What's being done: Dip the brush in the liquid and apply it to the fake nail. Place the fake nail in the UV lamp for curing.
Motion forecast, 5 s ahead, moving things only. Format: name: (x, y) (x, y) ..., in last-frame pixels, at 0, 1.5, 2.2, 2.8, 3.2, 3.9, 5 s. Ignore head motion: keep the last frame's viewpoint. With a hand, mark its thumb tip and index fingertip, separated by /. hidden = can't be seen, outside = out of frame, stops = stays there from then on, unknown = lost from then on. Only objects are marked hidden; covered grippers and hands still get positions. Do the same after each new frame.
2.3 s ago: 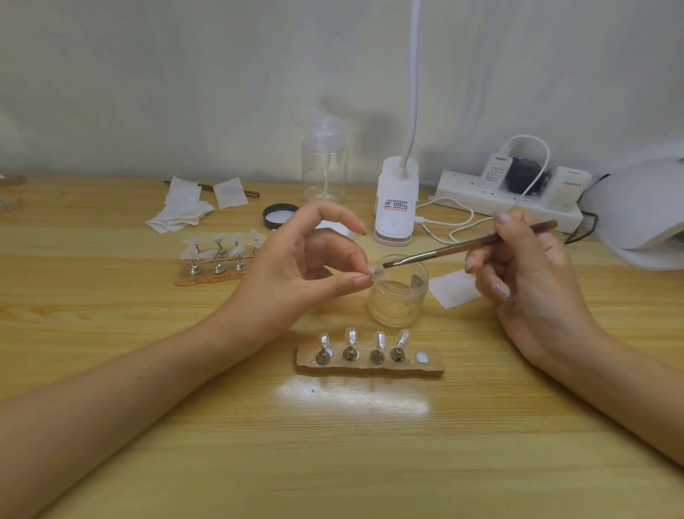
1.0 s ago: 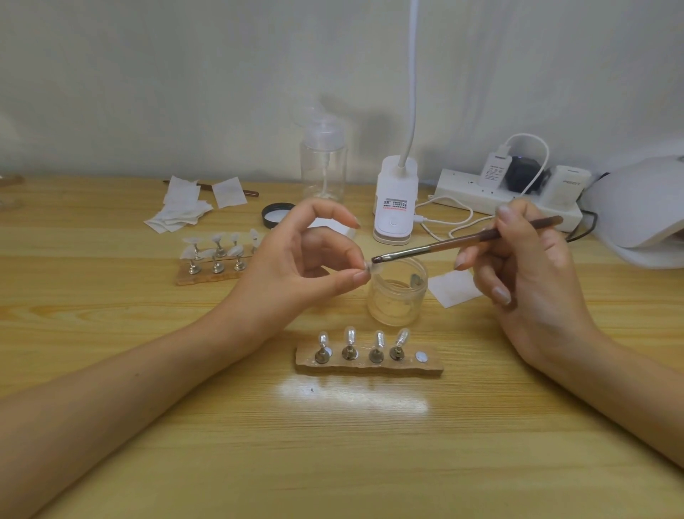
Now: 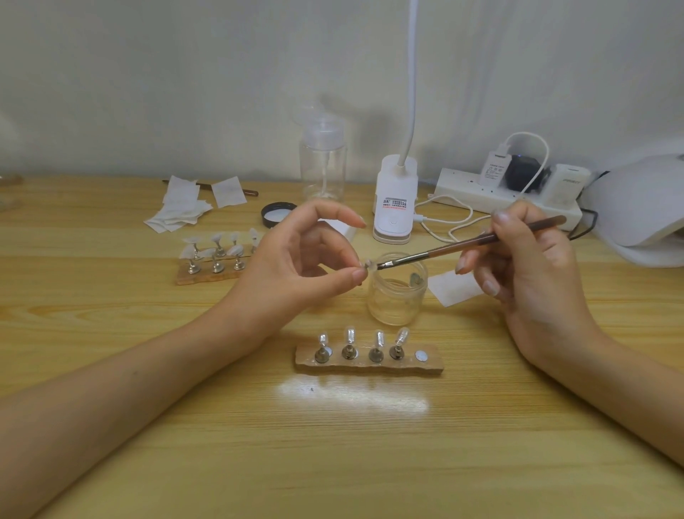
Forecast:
brown-handled nail brush: (470, 243) (419, 192) (415, 189) (459, 281) (439, 173) (274, 227) hidden
fake nail on a metal stand: (370, 268) (356, 256) (365, 249) (416, 346) (415, 349) (415, 349) outside
wooden nail holder strip: (369, 360) (369, 360) (369, 360) (369, 360) (369, 360) (369, 360) (643, 323)
left hand: (368, 272)/(364, 225) (364, 261)/(344, 197) (303, 190)/(337, 198) (270, 187)/(318, 200) (321, 198)/(357, 198) (284, 190)/(290, 224) unknown
right hand: (495, 205)/(498, 233) (378, 269)/(396, 236) (364, 260)/(402, 227) (419, 365)/(456, 330) (427, 202)/(407, 226) (458, 340)/(474, 200) (678, 352)/outside

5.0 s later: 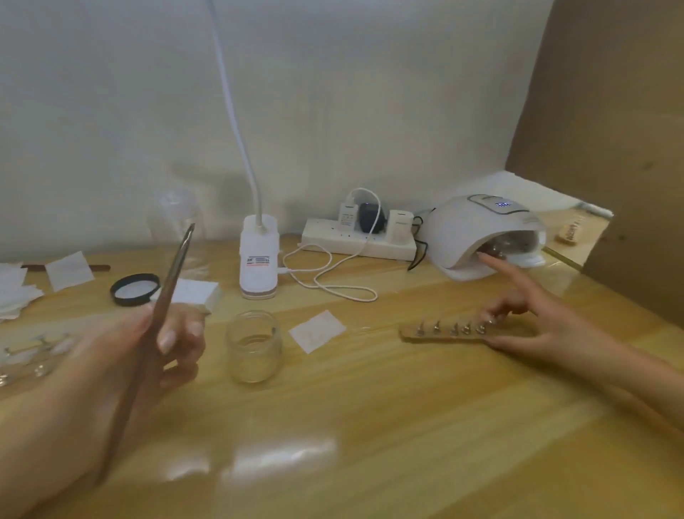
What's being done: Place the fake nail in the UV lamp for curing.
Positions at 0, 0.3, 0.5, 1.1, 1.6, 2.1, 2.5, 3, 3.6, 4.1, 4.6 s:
fake nail on a metal stand: (483, 326) (495, 301) (495, 301) (495, 301) (495, 301) (495, 301) (495, 301) hidden hidden hidden hidden
wooden nail holder strip: (447, 334) (466, 298) (466, 298) (466, 298) (466, 298) (466, 298) (466, 298) (489, 291) (507, 281) (499, 265) (488, 245)
wooden nail holder strip: (494, 251) (494, 251) (498, 254) (577, 277) (577, 261) (569, 248) hidden hidden hidden hidden hidden
right hand: (482, 348)/(477, 258) (515, 258)/(504, 262) (496, 274)/(486, 262) (597, 305)/(580, 299) (542, 274)/(559, 284) (548, 269)/(548, 269) (539, 299)/(521, 275) (517, 307)/(519, 255) (538, 292)/(537, 231) unknown

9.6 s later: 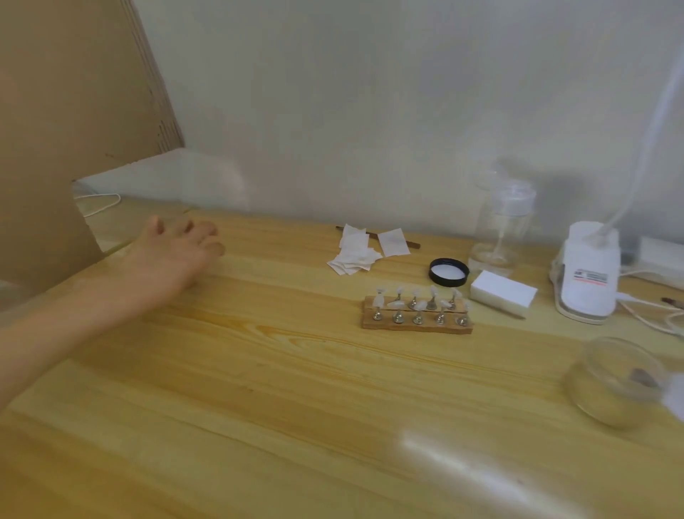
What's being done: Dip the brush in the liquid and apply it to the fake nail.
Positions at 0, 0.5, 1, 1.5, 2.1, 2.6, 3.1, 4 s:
wooden nail holder strip: (417, 323) (417, 323) (423, 355) (642, 511) (650, 510) stops
fake nail on a metal stand: (378, 309) (378, 309) (376, 333) (561, 470) (566, 478) (614, 341) (569, 340) (583, 352)
fake nail on a metal stand: (398, 314) (398, 314) (400, 341) (603, 489) (609, 493) stops

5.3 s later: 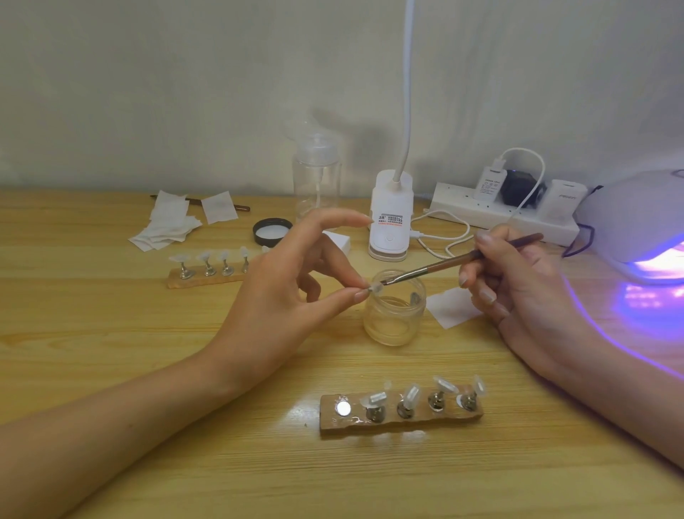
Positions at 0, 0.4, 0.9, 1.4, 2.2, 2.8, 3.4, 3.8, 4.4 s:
left hand: (368, 286)/(365, 217) (368, 286)/(365, 219) (368, 284)/(365, 219) (367, 287)/(364, 225) (379, 306)/(371, 230) (381, 308)/(372, 231) (381, 303)/(374, 233) stops

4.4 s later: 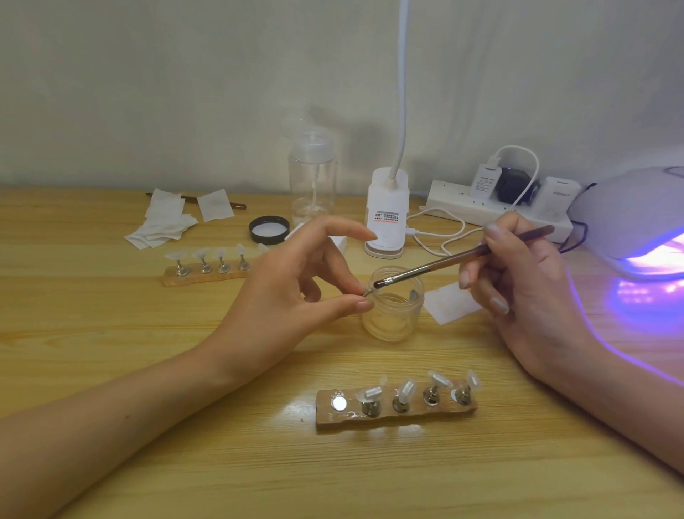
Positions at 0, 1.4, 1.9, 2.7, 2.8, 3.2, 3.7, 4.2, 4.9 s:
brown-handled nail brush: (464, 257) (484, 257) (484, 247) (496, 254) (496, 256) (496, 248) (492, 251) (492, 248) (472, 250)
wooden nail holder strip: (397, 403) (397, 403) (398, 404) (374, 403) stops
fake nail on a metal stand: (370, 289) (337, 372) (335, 395) (311, 393) stops
fake nail on a metal stand: (371, 401) (371, 401) (371, 401) (343, 392) (345, 395) (349, 408) (351, 410) (327, 221) (369, 272)
left hand: (373, 295)/(371, 233) (361, 384)/(375, 265) (358, 428)/(373, 293) (358, 384)/(378, 295) (366, 387)/(394, 297) (352, 403)/(399, 305) (361, 387)/(406, 311) (349, 236)/(330, 132) (372, 281)/(355, 202)
right hand: (488, 222)/(498, 246) (500, 225)/(511, 243) (508, 216)/(498, 232) (531, 206)/(518, 241) (533, 206)/(520, 243) (515, 219)/(515, 235) (513, 221)/(510, 238) (509, 221)/(511, 238) (506, 221)/(513, 245)

